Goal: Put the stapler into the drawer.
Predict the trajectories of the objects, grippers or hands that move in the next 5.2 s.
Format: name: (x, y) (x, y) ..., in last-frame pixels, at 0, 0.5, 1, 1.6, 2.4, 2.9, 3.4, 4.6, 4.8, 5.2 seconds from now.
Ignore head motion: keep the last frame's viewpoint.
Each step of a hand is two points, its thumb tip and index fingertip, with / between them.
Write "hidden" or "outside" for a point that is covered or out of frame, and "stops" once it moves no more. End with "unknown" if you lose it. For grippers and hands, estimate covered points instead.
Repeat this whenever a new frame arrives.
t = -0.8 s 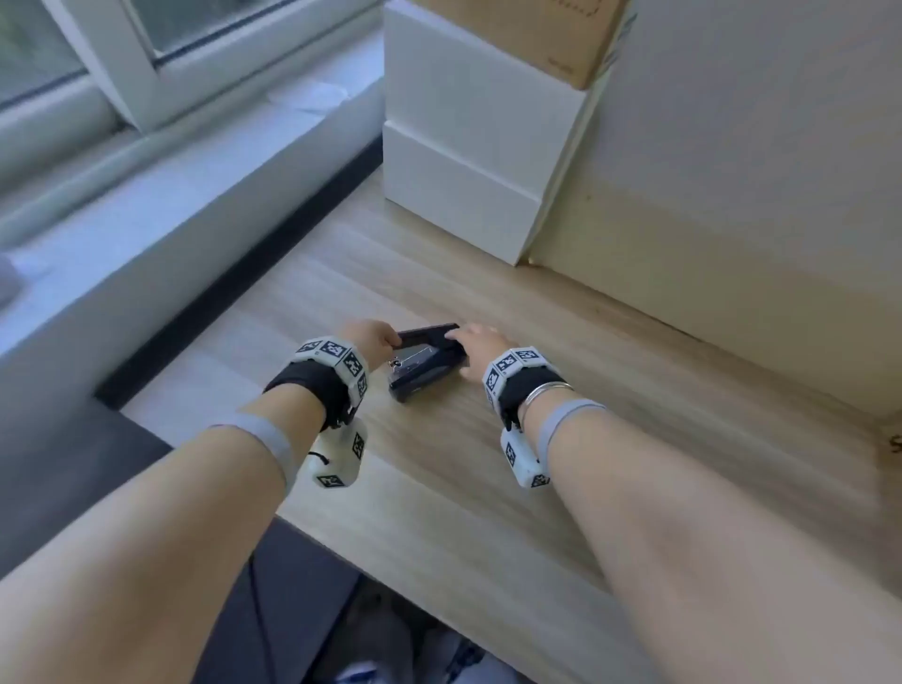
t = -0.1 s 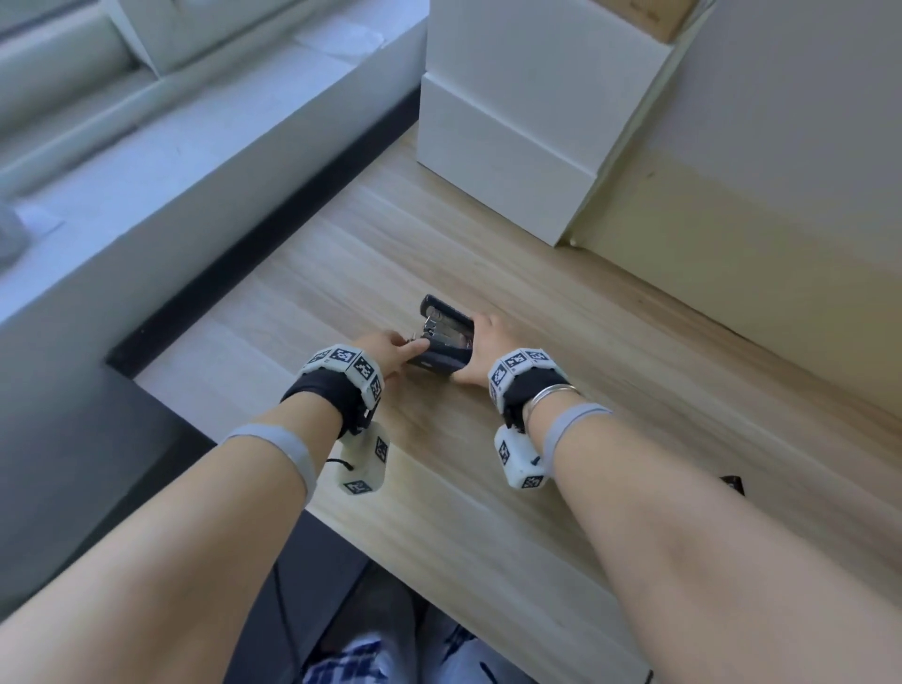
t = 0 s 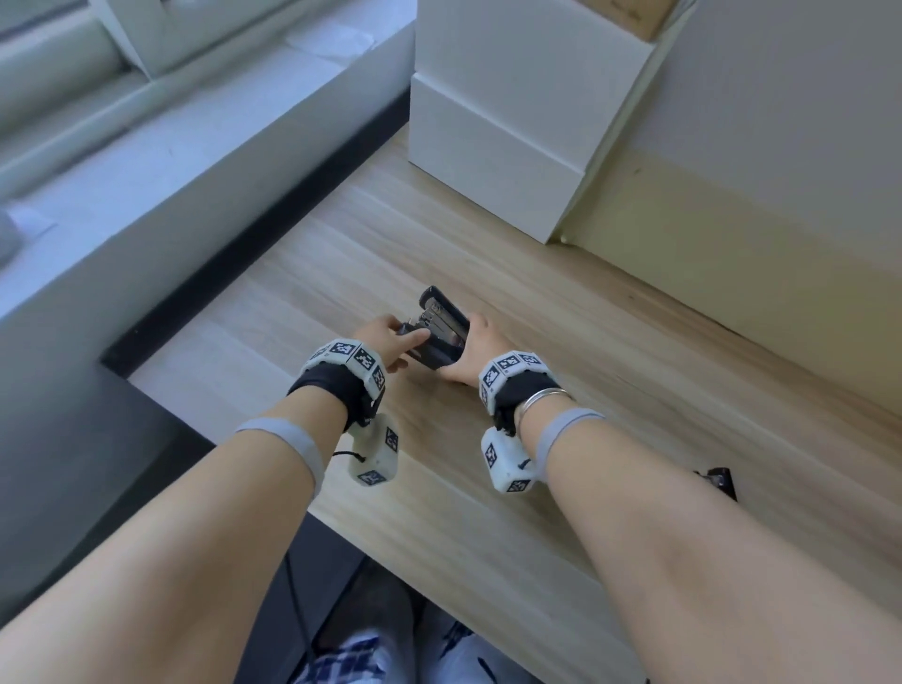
large black stapler: (438, 330) (430, 367) (336, 432) (197, 547) (244, 512) (252, 507) (238, 516) hidden hidden hidden
slim black stapler: (720, 484) (720, 484) (720, 484) (720, 484) (720, 484) (720, 484) (720, 484) (693, 489) (690, 490) (633, 455)
left hand: (431, 327)/(412, 335) (437, 351)/(419, 334) (330, 417)/(326, 391) (163, 554)/(164, 537) (227, 530)/(224, 518) (233, 536)/(236, 506) (218, 533)/(219, 517) (518, 443)/(528, 441) (526, 444)/(535, 442) (552, 450)/(537, 438)
right hand: (435, 370)/(464, 323) (438, 415)/(458, 360) (422, 424)/(432, 405) (337, 445)/(365, 402) (335, 449)/(362, 402) (331, 452)/(361, 404) (336, 449)/(362, 403) (696, 537)/(749, 505) (695, 537)/(729, 516) (630, 497)/(667, 475)

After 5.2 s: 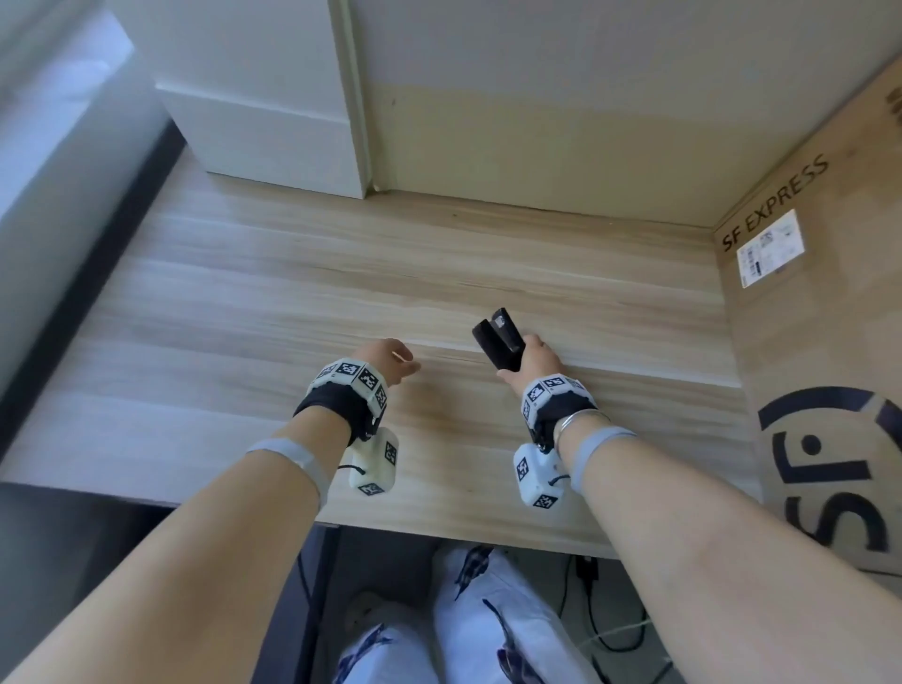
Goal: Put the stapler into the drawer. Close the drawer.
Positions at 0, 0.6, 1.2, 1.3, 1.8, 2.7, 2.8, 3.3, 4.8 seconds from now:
slim black stapler: (500, 341) (335, 388) (188, 547) (193, 566) (236, 572) (265, 566) (260, 569) (241, 603) hidden
dark drawer with wooden front: (293, 606) (293, 606) (293, 606) (293, 606) (293, 606) (293, 606) (293, 606) (251, 612) (262, 515)
left hand: (419, 363)/(409, 361) (339, 379)/(322, 379) (190, 524)/(181, 513) (191, 548)/(188, 522) (238, 585)/(233, 567) (275, 585)/(255, 559) (267, 583)/(245, 567) outside (220, 508)/(214, 543)
right hand: (499, 372)/(524, 343) (332, 428)/(354, 388) (298, 420)/(309, 382) (297, 418)/(306, 379) (302, 416)/(309, 375) stops

